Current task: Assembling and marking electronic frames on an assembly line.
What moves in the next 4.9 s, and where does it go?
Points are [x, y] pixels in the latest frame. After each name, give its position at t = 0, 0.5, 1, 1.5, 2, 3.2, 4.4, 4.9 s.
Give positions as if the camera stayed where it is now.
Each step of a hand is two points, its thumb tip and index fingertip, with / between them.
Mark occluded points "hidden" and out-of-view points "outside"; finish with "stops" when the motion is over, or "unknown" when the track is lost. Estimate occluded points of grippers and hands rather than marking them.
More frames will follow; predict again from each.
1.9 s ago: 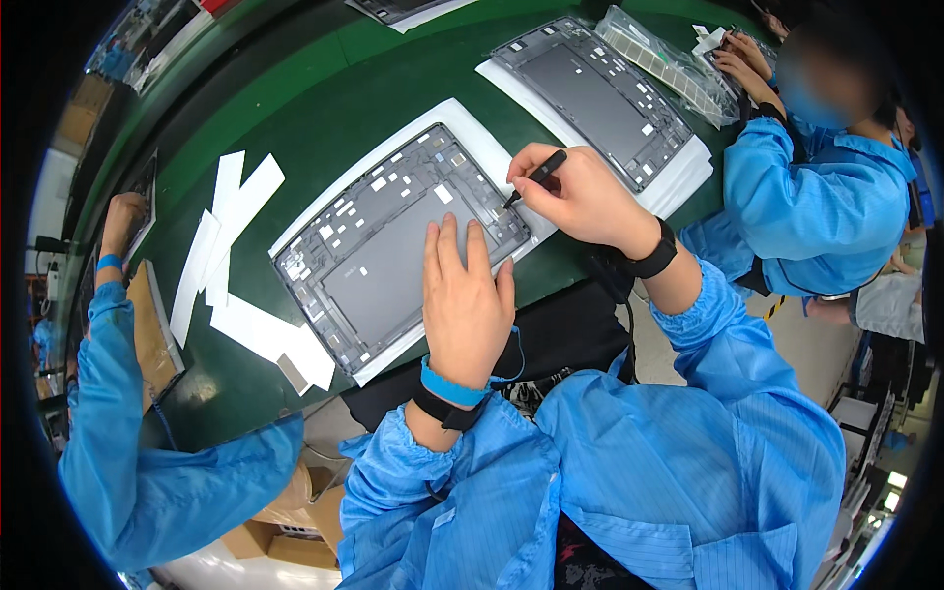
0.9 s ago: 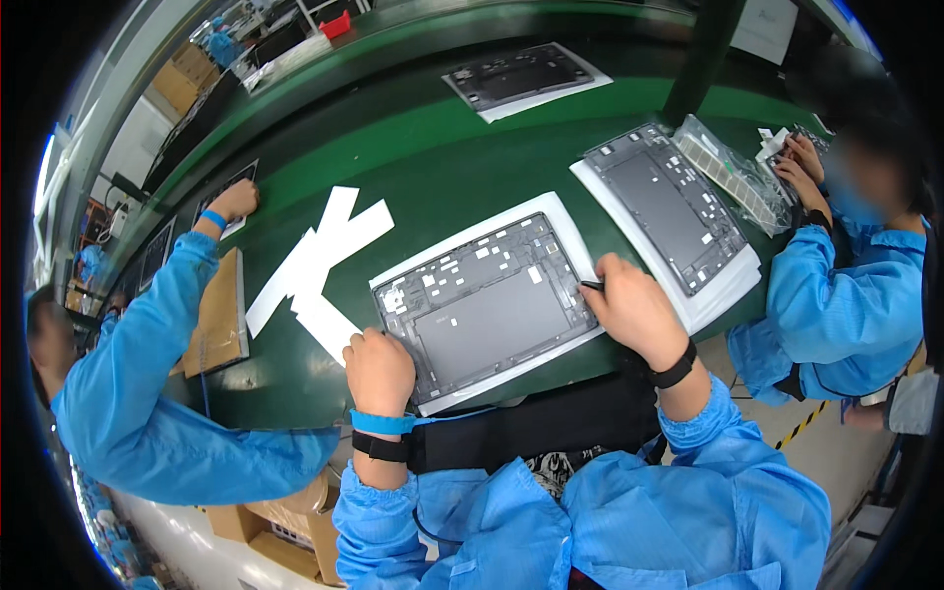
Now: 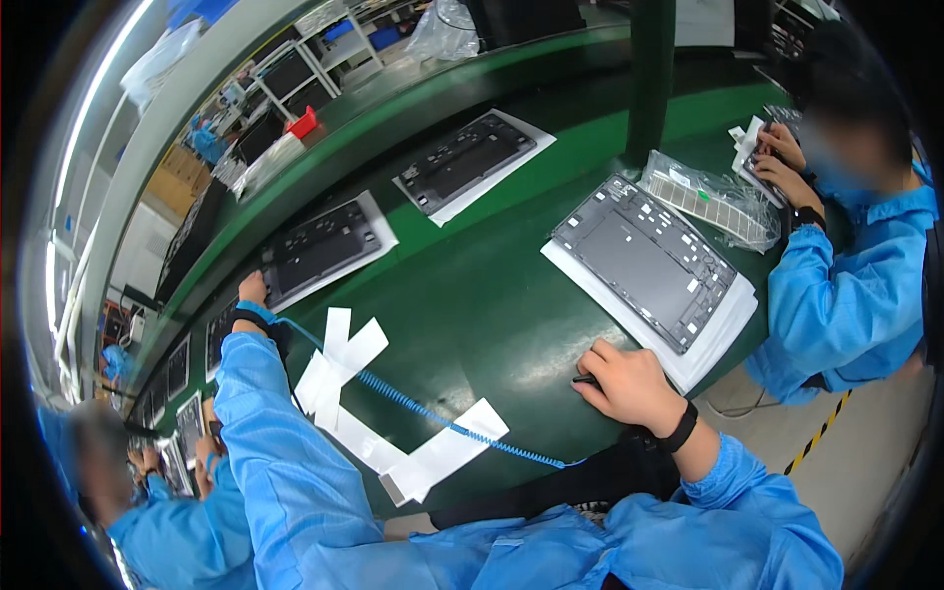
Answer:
black tweezers: [586, 381] [585, 381] [587, 374] [629, 347] [610, 362] [421, 472] [482, 445] [488, 429]
gray tablet frame on white sheet: [314, 248] [254, 376] stops
gray tablet frame on white sheet: [466, 159] [455, 163] [404, 183] [474, 442] [489, 415] [489, 404] stops
left hand: [261, 278]/[258, 273] [412, 206]/[410, 208] [321, 205]/[326, 205] [380, 461]/[389, 441] [433, 451]/[416, 436] [446, 493]/[420, 473] [458, 489]/[446, 468] [482, 481]/[443, 458]
right hand: [582, 385]/[593, 370] [585, 382]/[592, 375] [574, 380]/[585, 372] [594, 347]/[589, 350] [602, 363]/[620, 364] [402, 471]/[406, 465] [465, 439]/[465, 440] [468, 420]/[470, 426]

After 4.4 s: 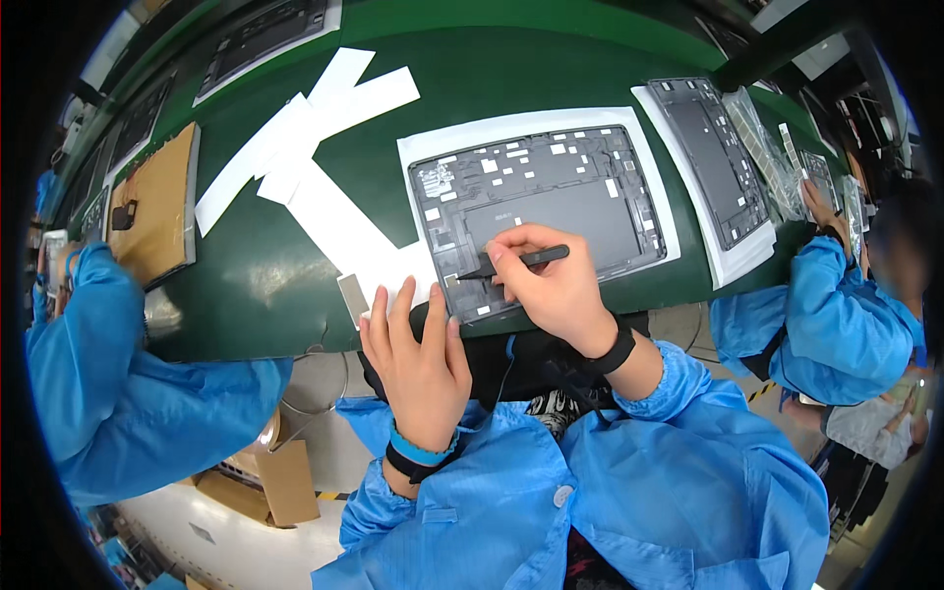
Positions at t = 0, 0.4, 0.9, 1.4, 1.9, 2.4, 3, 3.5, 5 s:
black tweezers: [515, 263] [548, 238] [406, 274] [509, 183] [492, 184] [489, 184] [400, 266] [536, 188] [740, 154]
left hand: [448, 323]/[439, 288] [482, 317]/[444, 272] [434, 331]/[397, 293] [432, 319]/[391, 284] [451, 256]/[417, 224] [461, 250]/[425, 201] [446, 328]/[397, 282] [426, 322]/[387, 276] [643, 260]/[635, 212]
right hand: [495, 248]/[488, 251] [529, 217]/[516, 229] [386, 278]/[394, 277] [492, 173]/[481, 164] [476, 176]/[471, 169] [475, 179]/[475, 178] [383, 271]/[395, 269] [529, 175]/[519, 151] [735, 139]/[713, 136]

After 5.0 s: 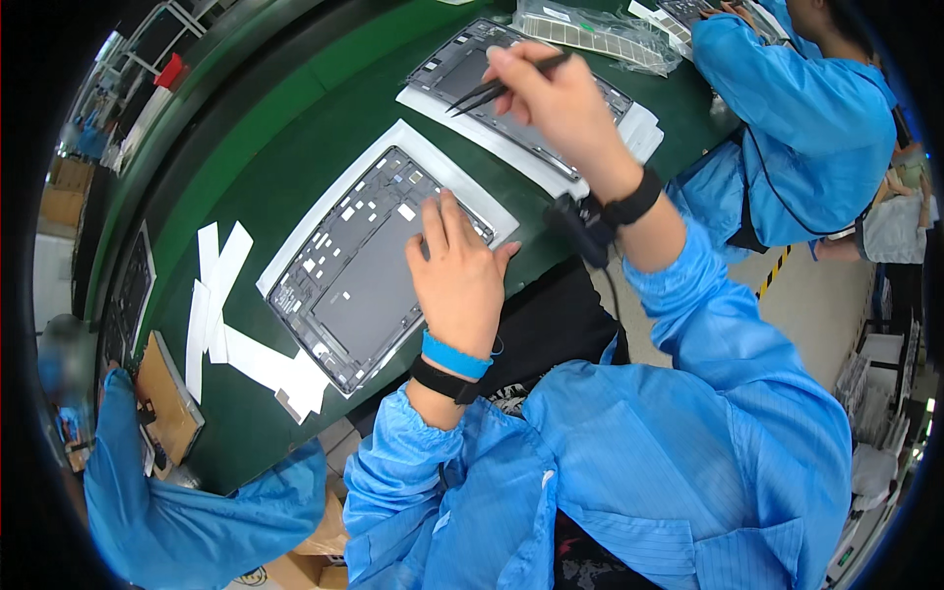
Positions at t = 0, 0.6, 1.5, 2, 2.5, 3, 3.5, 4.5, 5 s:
black tweezers: [506, 84] [502, 203] [474, 193] [450, 202] [507, 152] [495, 187] [489, 212] [296, 296] [341, 295]
gray tablet frame on white sheet: [376, 265] [381, 253] [247, 131] [224, 141] stops
gray tablet frame on white sheet: hidden outside outside outside [283, 26] [370, 246] [358, 254] stops
left hand: [501, 245]/[461, 210] [284, 310]/[281, 316] [203, 140]/[197, 143] [396, 32]/[387, 35] [161, 88]/[171, 91] [293, 345]/[286, 327] [347, 395]/[309, 379] [347, 394]/[316, 378] [364, 355]/[324, 343]
right hand: [481, 78]/[470, 91] [492, 207]/[483, 199] [473, 222]/[472, 213] [471, 220]/[473, 207] [491, 178]/[490, 159] [477, 192]/[465, 172] [458, 240]/[445, 193] [284, 306]/[278, 303] [329, 300]/[325, 299]

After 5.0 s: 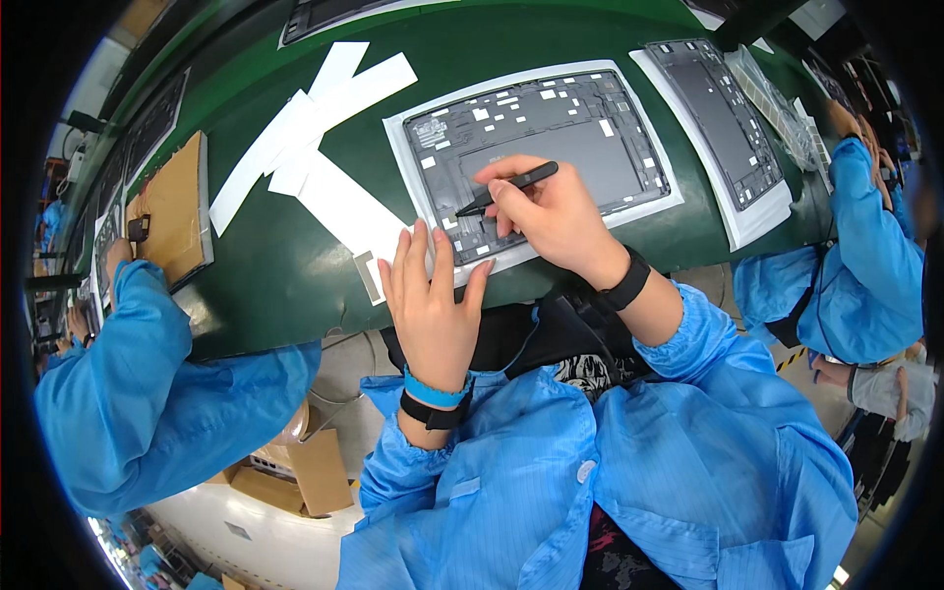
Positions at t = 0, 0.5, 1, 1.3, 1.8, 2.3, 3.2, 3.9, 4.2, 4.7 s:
black tweezers: [507, 189] [506, 195] [505, 193] [521, 170] [406, 226] [493, 131] [479, 134] [451, 201] [395, 229] [522, 144]
left hand: [477, 266]/[442, 232] [477, 269]/[446, 235] [490, 262]/[448, 220] [471, 278]/[426, 225] [444, 292]/[405, 256] [421, 253]/[397, 231] unknown
right hand: [494, 186]/[479, 184] [491, 198]/[482, 201] [493, 192]/[485, 199] [502, 163]/[491, 171] [395, 232]/[394, 230] [486, 119]/[469, 117] [466, 131]/[465, 139] [440, 188]/[438, 195] [379, 235]/[386, 238] [505, 136]/[488, 120]

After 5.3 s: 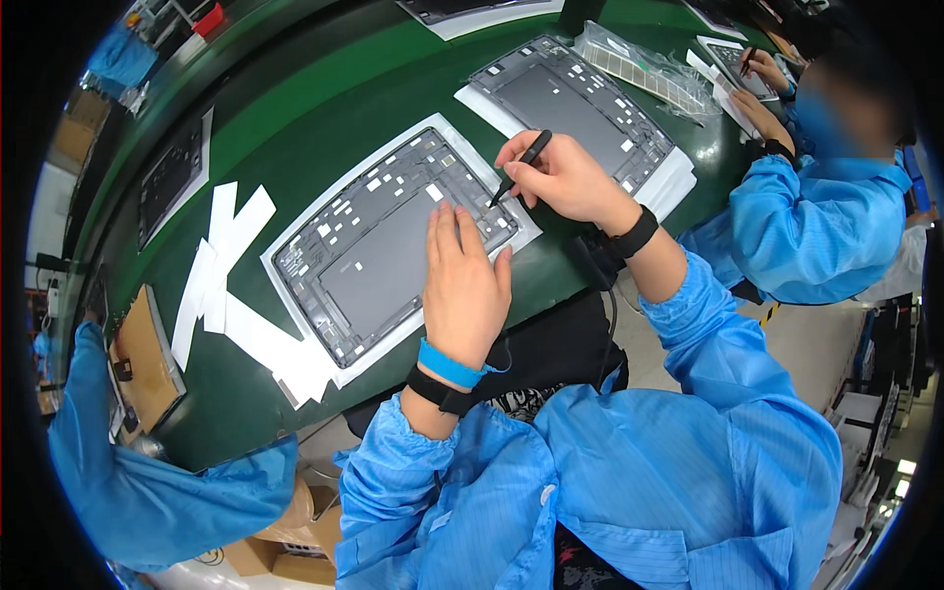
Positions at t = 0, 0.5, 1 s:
black tweezers: [519, 168] [520, 170] [579, 167]
left hand: [501, 249]/[466, 211] [505, 248]/[471, 206] [440, 250]/[386, 216]
right hand: [511, 168]/[502, 166] [510, 171]/[508, 170] [555, 151]/[537, 147]

